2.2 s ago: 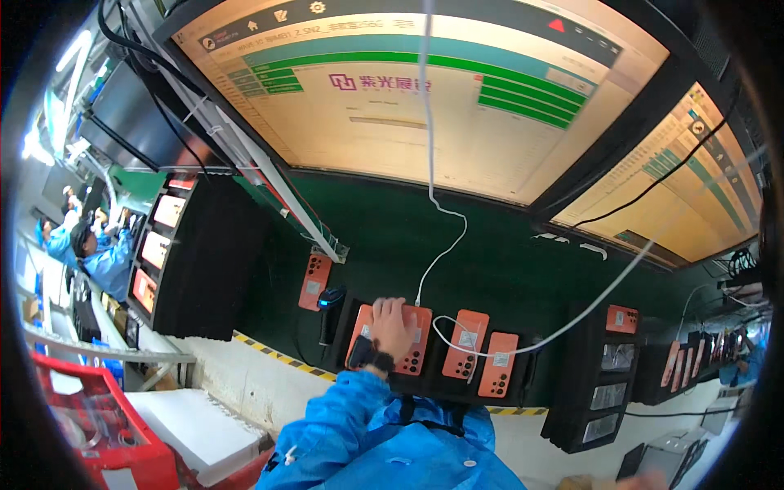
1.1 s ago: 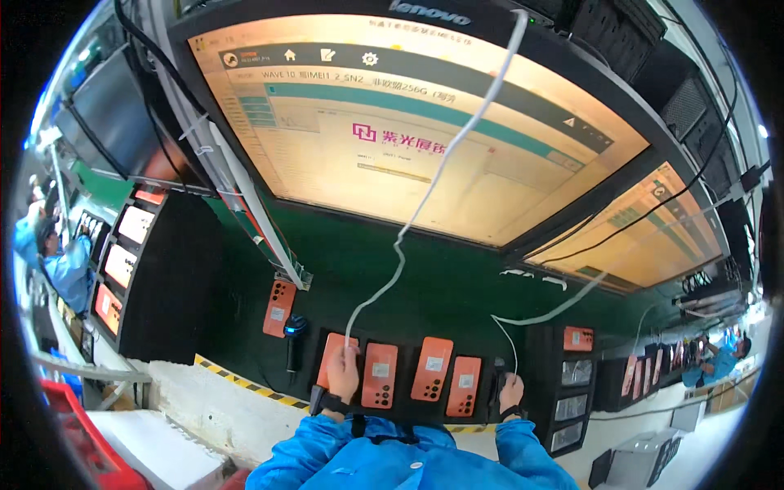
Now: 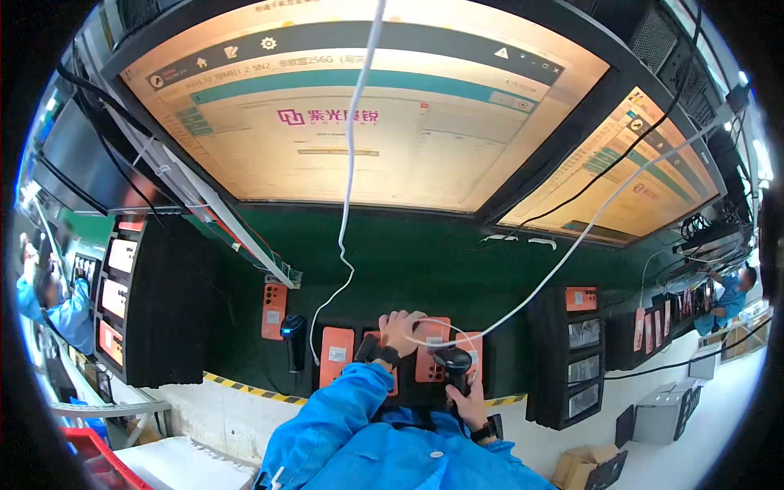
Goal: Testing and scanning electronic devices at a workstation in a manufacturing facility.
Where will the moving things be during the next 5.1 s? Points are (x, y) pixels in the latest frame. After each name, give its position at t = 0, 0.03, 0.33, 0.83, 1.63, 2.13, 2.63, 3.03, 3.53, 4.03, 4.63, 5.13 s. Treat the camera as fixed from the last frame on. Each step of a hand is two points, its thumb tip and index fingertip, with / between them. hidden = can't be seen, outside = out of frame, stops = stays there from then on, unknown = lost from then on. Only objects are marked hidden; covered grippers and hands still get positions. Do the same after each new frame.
black barcode scanner with blue light: (293, 338) (293, 338) (293, 338) (293, 338) (293, 338) (295, 338) (293, 336) (295, 334) (327, 368) (301, 342) (292, 348) (292, 348)
black barcode scanner: (454, 366) (455, 367) (458, 361) (508, 340) (497, 342) stops
orange smartphone: (431, 348) (431, 348) (431, 348) (434, 360) (438, 371) (478, 350) stops
white USB cable: (347, 202) (347, 202) (347, 202) (347, 202) (347, 202) (347, 202) (347, 202) (380, 217) (379, 217) (435, 189) (410, 200) (334, 165)
white USB cable: (570, 251) (570, 252) (570, 249) (598, 231) (546, 269) (548, 245) stops
left hand: (423, 328)/(422, 317) (423, 329)/(422, 317) (423, 325)/(423, 315) (424, 344)/(425, 339) (429, 368)/(433, 357) (310, 365)/(294, 356) (376, 371)/(361, 360) (302, 346)/(289, 341) (335, 390)/(328, 380) (301, 354)/(285, 343) (346, 370)/(343, 359) (335, 341)/(328, 327)
right hand: (448, 388)/(464, 380) (447, 389)/(463, 382) (451, 382)/(462, 373) (499, 350)/(509, 345) (448, 361)/(447, 357) (481, 341)/(500, 323) (528, 361)/(542, 348) (378, 364)/(384, 347) (370, 340)/(362, 350) (340, 352)/(354, 345) (345, 353)/(345, 350) (360, 347)/(365, 328)

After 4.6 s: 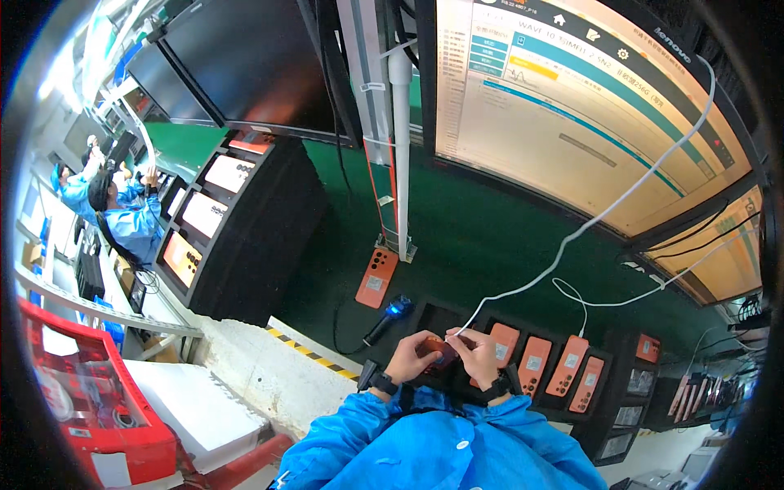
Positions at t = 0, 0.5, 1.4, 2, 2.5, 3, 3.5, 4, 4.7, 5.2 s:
black barcode scanner: (566, 368) (566, 368) (566, 368) (566, 368) (566, 368) (567, 375) (566, 374) (553, 381) (522, 369) (527, 371)
orange smartphone: (567, 365) (567, 365) (567, 365) (529, 362) (523, 357) (535, 354) stops
orange smartphone: (436, 350) (429, 334) (442, 338) stops
white USB cable: (606, 212) (583, 160) stops
white USB cable: (662, 285) (662, 285) (662, 285) (636, 259) (637, 242) (677, 291) (635, 275) (684, 301) (660, 284) (639, 269)
left hand: (439, 355)/(440, 343) (434, 324)/(432, 308) (436, 352)/(431, 334) (466, 366)/(464, 347) (468, 365)/(470, 345) (474, 369)/(474, 345) (523, 332)/(515, 327) (525, 325)/(520, 325) (518, 324)/(510, 325) (519, 327)/(510, 328)
right hand: (451, 338)/(449, 335) (463, 336)/(472, 319) (574, 388)/(577, 392) (523, 315)/(545, 310) (531, 307)/(528, 313) (571, 370)/(580, 372) (558, 376)/(565, 372) (540, 396)/(552, 384) (513, 385)/(520, 376) (512, 390)/(528, 377)

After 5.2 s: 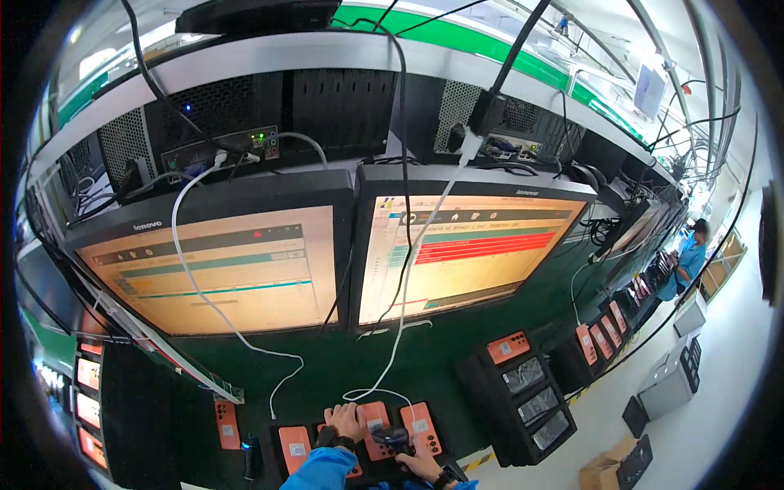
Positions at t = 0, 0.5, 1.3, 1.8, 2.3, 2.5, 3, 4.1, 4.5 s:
black barcode scanner: (393, 440) (396, 439) (405, 439) (436, 412) (453, 416) stops
orange smartphone: (376, 429) (376, 429) (376, 429) (376, 429) (386, 442) (394, 442) (394, 452) (379, 428) (379, 428)
white USB cable: (402, 318) (443, 312) (454, 317) (439, 305) (470, 288) (389, 330) (433, 341) (340, 358) (340, 358)
left hand: (360, 411)/(355, 414) (362, 410)/(358, 412) (366, 408)/(363, 411) (362, 406)/(360, 406) (373, 431)/(371, 428) (380, 435)/(377, 430) (387, 443)/(386, 438) outside (610, 436)/(609, 433)
right hand: (396, 458)/(406, 440) (398, 456)/(408, 437) (408, 456)/(417, 436) (435, 429)/(442, 419) (455, 402)/(450, 407) (405, 420)/(399, 415) (397, 439)/(396, 433) outside (575, 443)/(571, 444)

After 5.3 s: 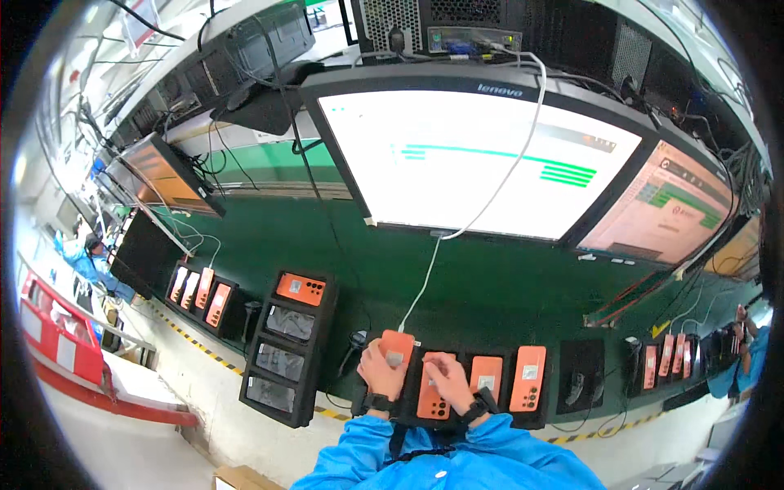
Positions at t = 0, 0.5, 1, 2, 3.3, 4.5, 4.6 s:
orange smartphone: (393, 354) (403, 371) (391, 378) stops
orange smartphone: (434, 390) (434, 390) (434, 390) (434, 390) (443, 394) (438, 368) (438, 368)
white USB cable: (478, 217) (528, 228) (525, 251) (432, 242) (482, 222) (443, 230) (443, 230)
black barcode scanner: (354, 349) (354, 349) (360, 349) (416, 393) (360, 337) stops
left hand: (399, 360)/(380, 341) (405, 387)/(394, 361) (357, 364)/(347, 352) (421, 411)/(414, 410) (445, 396)/(444, 385) (486, 396)/(482, 371) (483, 394)/(479, 370)
right hand: (426, 367)/(424, 361) (442, 333)/(427, 343) (430, 397)/(447, 372) (461, 378)/(455, 358) (458, 374)/(454, 371) (558, 355)/(553, 351) (563, 356)/(558, 353)

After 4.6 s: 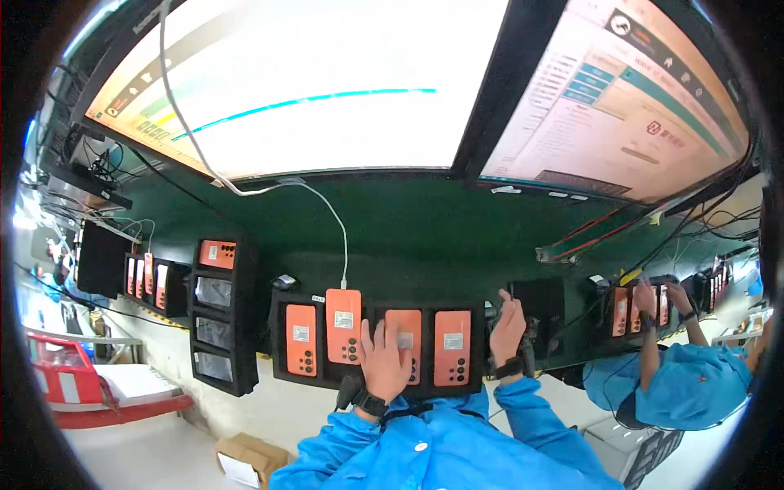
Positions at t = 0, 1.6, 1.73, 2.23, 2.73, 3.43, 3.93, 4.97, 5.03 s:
orange smartphone: (404, 343) (400, 347) (407, 350) (408, 359) (408, 369) (402, 327) stops
black barcode scanner: (530, 333) (510, 315) (511, 308) (514, 352) hidden hidden hidden hidden hidden
black USB cable: hidden hidden hidden (478, 313) (448, 331) hidden hidden hidden hidden
left hand: (403, 352)/(394, 325) (409, 352)/(399, 331) (414, 343)/(395, 322) (413, 359)/(411, 345) (422, 370)/(423, 358) (320, 407)/(319, 400) (311, 452)/(312, 449) (200, 384)/(206, 385) (196, 373)/(201, 373)
right hand: (502, 305)/(498, 299) (505, 329)/(508, 329) (503, 317)/(509, 321) (454, 328)/(447, 321) (425, 365)/(419, 356) (410, 303)/(425, 279) (291, 423)/(294, 415) (174, 331)/(181, 327) (190, 329)/(197, 327)

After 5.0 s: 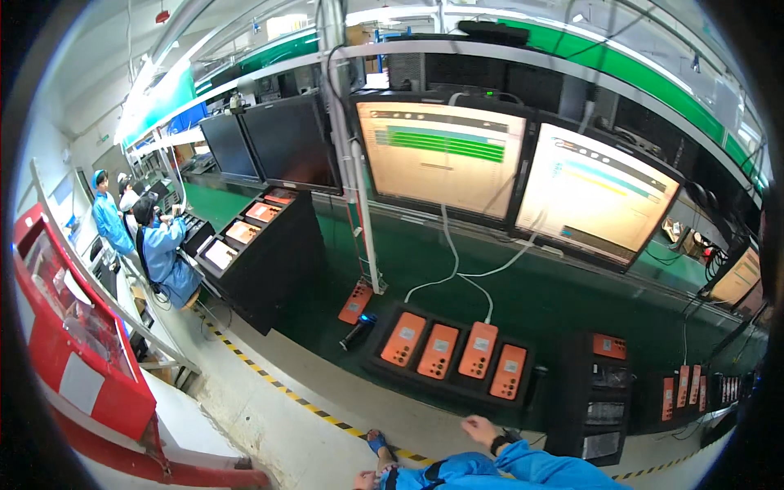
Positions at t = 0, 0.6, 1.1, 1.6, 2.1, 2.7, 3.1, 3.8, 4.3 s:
left hand: (371, 470)/(374, 471) (382, 359)/(376, 348) (378, 357)/(367, 348) (386, 355)/(374, 354) (390, 357)/(378, 355) (390, 356)/(378, 351) (391, 356)/(378, 351) (385, 357)/(372, 351) (384, 357)/(371, 352)
right hand: (461, 425)/(463, 423) (540, 404)/(541, 409) (522, 382)/(531, 388) (526, 384)/(536, 389) (528, 384)/(537, 390) (529, 386)/(542, 393) (527, 385)/(538, 392) (523, 385)/(534, 392) (521, 384)/(531, 393)

